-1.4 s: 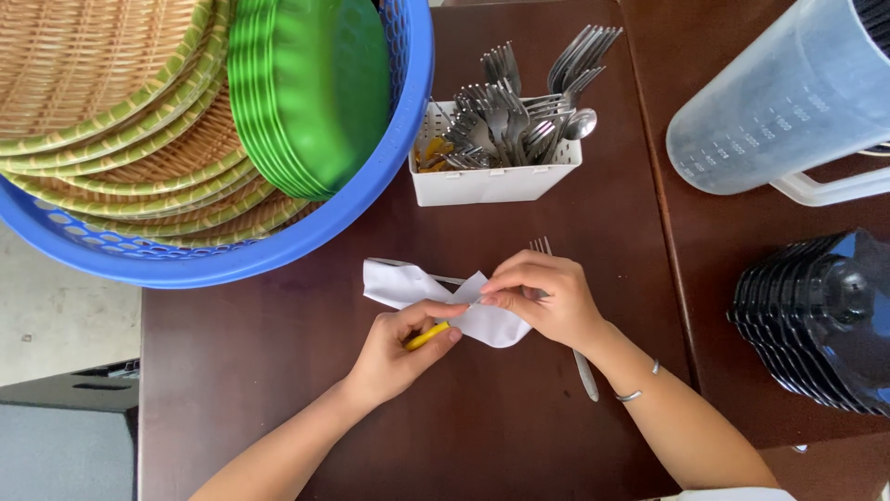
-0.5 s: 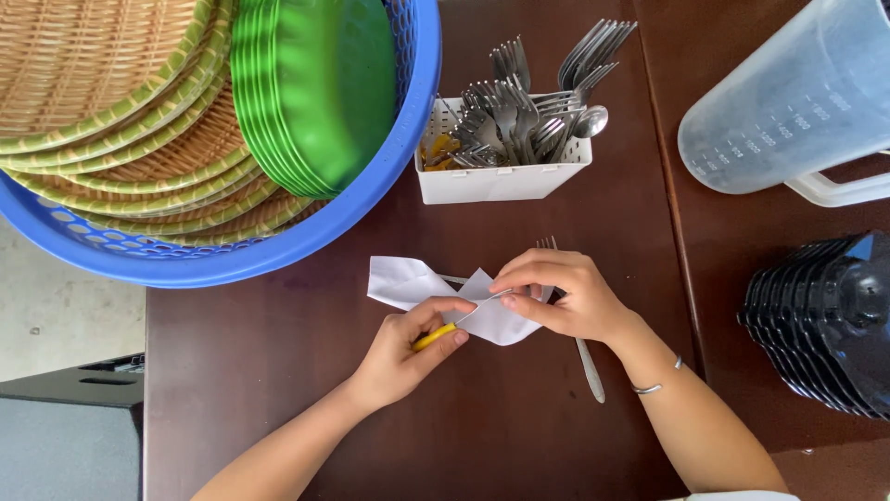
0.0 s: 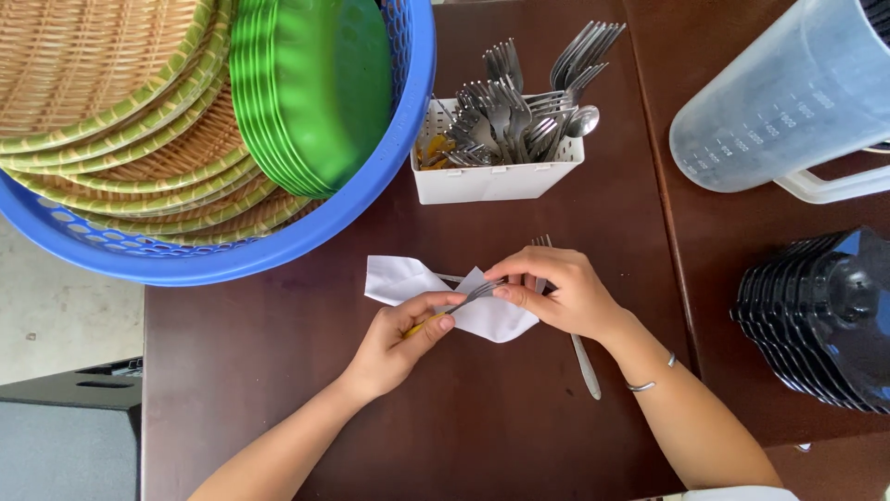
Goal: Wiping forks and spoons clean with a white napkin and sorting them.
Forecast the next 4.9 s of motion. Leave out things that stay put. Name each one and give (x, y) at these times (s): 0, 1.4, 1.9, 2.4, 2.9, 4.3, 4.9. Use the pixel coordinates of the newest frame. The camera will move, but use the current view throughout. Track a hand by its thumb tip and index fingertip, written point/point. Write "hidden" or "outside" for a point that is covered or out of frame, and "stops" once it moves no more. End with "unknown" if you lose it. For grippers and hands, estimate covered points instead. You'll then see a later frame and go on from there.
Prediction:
white napkin: (453, 298) (453, 298) (458, 299) (474, 283) (523, 261) (569, 146) (491, 290)
small yellow-handled fork: (449, 309) (447, 309) (440, 293) (443, 299) (446, 309) (421, 325) (421, 325)
small metal spoon: (570, 132) (570, 132) (570, 132) (570, 132) (570, 132) (524, 139) (441, 331)
left hand: (451, 323)/(465, 301) (450, 321)/(462, 300) (436, 308)/(450, 292) (440, 317)/(450, 295) (443, 317)/(453, 303) (433, 352)/(453, 330) (419, 338)/(443, 337)
right hand: (496, 291)/(492, 278) (504, 285)/(494, 275) (489, 329)/(479, 285) (522, 275)/(514, 269) (550, 263)/(559, 241) (525, 142)/(543, 128) (448, 323)/(449, 310)

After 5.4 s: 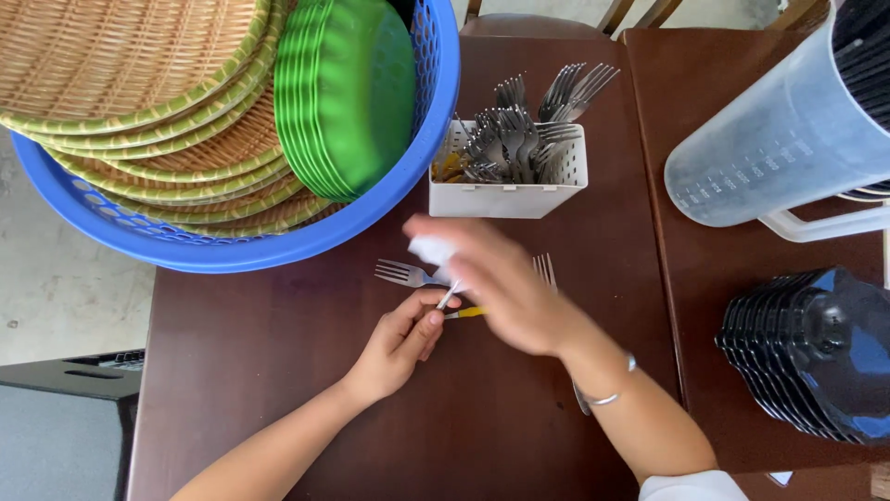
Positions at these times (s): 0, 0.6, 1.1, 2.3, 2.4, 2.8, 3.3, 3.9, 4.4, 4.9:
white napkin: (435, 253) (449, 265) (466, 272) (456, 314) (454, 324) (481, 337) (531, 289) (513, 291) (542, 249) (534, 254)
small metal spoon: (446, 298) (454, 299) (451, 304) (440, 289) (431, 282) (433, 302) (439, 299) (460, 286) (500, 259) (498, 256)
large metal fork: (434, 280) (434, 280) (434, 280) (434, 280) (434, 280) (434, 280) (434, 280) (434, 280) (434, 280) (449, 299)
left hand: (437, 315)/(454, 306) (447, 324)/(463, 313) (449, 331)/(459, 321) (432, 315)/(451, 316) (432, 317)/(451, 322) (434, 333)/(430, 287) (398, 282)/(416, 278) (400, 281)/(407, 291) (431, 310)/(444, 311) (451, 329)/(460, 329)
right hand: (459, 255)/(427, 225) (462, 256)/(436, 242) (457, 281)/(432, 257) (426, 292)/(415, 276) (413, 300)/(416, 301) (436, 325)/(463, 325) (493, 291)/(511, 281) (494, 305)/(500, 294) (530, 225)/(534, 220) (512, 239)/(526, 235)

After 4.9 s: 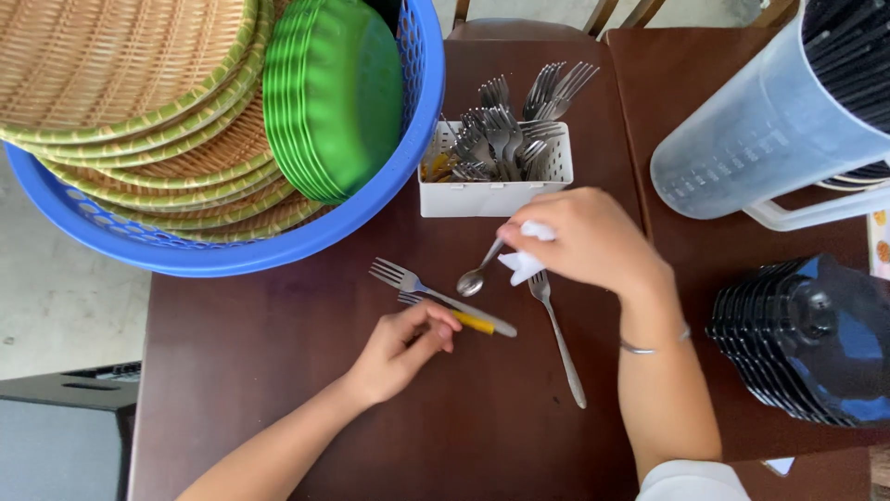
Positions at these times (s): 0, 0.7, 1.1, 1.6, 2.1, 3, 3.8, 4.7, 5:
white napkin: (527, 252) (560, 235) (580, 254) (612, 237) (694, 170) (618, 170) (542, 195) (574, 170) (563, 157)
small yellow-handled fork: (446, 313) (446, 288) stops
small metal spoon: (491, 255) (519, 231) (529, 257) (512, 219) stops
large metal fork: hidden hidden hidden hidden (487, 139) (550, 159) (532, 172) (584, 130) (563, 124)
large metal fork: (444, 298) (461, 271) stops
left hand: (446, 327)/(455, 328) (466, 374)/(474, 352) (463, 339)/(471, 315) (490, 195)/(479, 139) (508, 139)/(493, 135) (555, 154)/(572, 141) (552, 146)/(534, 129) (561, 180)/(566, 156) (561, 157)/(543, 168)
right hand: (504, 237)/(518, 234) (539, 217)/(549, 209) (558, 235)/(560, 228) (642, 173)/(610, 172) (766, 109)/(709, 112) (668, 114)/(639, 97) (562, 183)/(557, 126) (580, 159)/(572, 142) (546, 187)/(542, 136)

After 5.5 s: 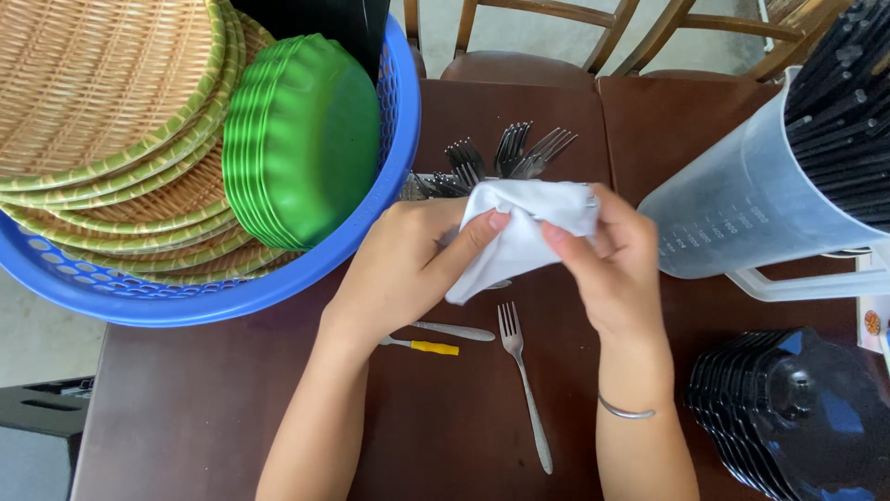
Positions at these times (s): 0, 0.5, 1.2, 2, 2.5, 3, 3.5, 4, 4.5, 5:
white napkin: (521, 232) (619, 205) (543, 242) (611, 210) (665, 207) (657, 197) (651, 196) (683, 206) (712, 223) (695, 230)
large metal fork: (512, 216) (507, 233) (511, 225) (529, 217) (553, 215) (554, 209) (542, 204) (551, 211) (535, 206) (555, 217)
left hand: (502, 216)/(488, 241) (512, 240)/(488, 254) (519, 220)/(496, 237) (487, 225)/(487, 225) (489, 227)/(471, 228) (497, 228)/(484, 233) (479, 218)/(470, 223) (464, 221)/(462, 222) (431, 206)/(433, 207) (449, 217)/(448, 214)
right hand: (544, 232)/(542, 205) (724, 191)/(691, 198) (577, 230)/(590, 215) (593, 193)/(590, 180) (682, 181)/(673, 159) (663, 174)/(673, 144) (644, 173)/(664, 139) (666, 188)/(693, 159) (686, 202)/(697, 172) (665, 206)/(678, 175)

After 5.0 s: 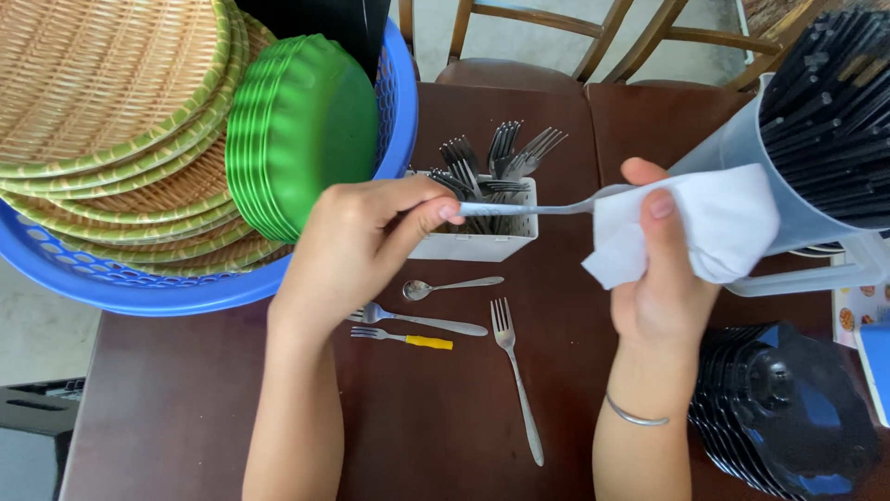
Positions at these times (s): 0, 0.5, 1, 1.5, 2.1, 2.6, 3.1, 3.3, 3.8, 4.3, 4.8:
white napkin: (684, 224) (684, 231) (726, 238) (757, 238) (746, 240) (743, 242) (745, 249) (738, 251) (747, 256) (741, 263) (740, 274)
large metal fork: (553, 210) (560, 218) (589, 230) (591, 227) (583, 228) (569, 229) (552, 229) (545, 228) (550, 231) (563, 239) (579, 256)
left hand: (453, 208)/(453, 207) (475, 216)/(469, 213) (511, 235)/(498, 230) (513, 237)/(500, 233) (496, 234)/(485, 229) (478, 231)/(470, 224) (457, 217)/(451, 210) (454, 219)/(449, 212) (456, 224)/(450, 217) (469, 229)/(462, 222) (491, 242)/(485, 236)
right hand: (656, 201)/(668, 172) (672, 204)/(658, 180) (704, 215)/(660, 202) (747, 215)/(743, 190) (700, 217)/(693, 217) (710, 217)/(694, 203) (747, 235)/(693, 218) (722, 231)/(662, 221) (727, 237)/(642, 222) (723, 237)/(636, 223) (723, 247)/(614, 239)

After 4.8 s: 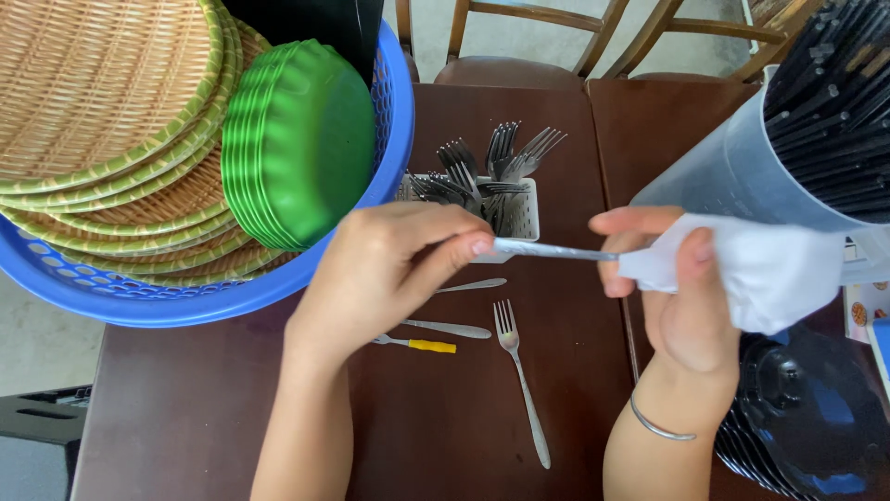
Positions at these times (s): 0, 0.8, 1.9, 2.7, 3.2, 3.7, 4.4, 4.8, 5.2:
white napkin: (744, 269) (719, 275) (670, 285) (641, 269) (657, 226) (545, 271) (489, 313) (567, 256) (612, 212)
large metal fork: (577, 253) (551, 246) (523, 248) (533, 299) (525, 220) (519, 255) (469, 307) (439, 296) (422, 370)
left hand: (486, 241)/(480, 235) (471, 232)/(467, 229) (465, 227)/(456, 225) (491, 328)/(489, 309) (463, 260)/(465, 245) (461, 244)/(456, 208) (499, 284)/(504, 244) (453, 249)/(452, 231) (468, 251)/(477, 217)
right hand: (725, 242)/(614, 235) (683, 237)/(588, 238) (600, 252)/(529, 247) (598, 251)/(534, 279) (711, 211)/(571, 177) (509, 273)/(498, 274) (492, 326)/(489, 305) (542, 260)/(529, 254) (588, 209)/(575, 171)

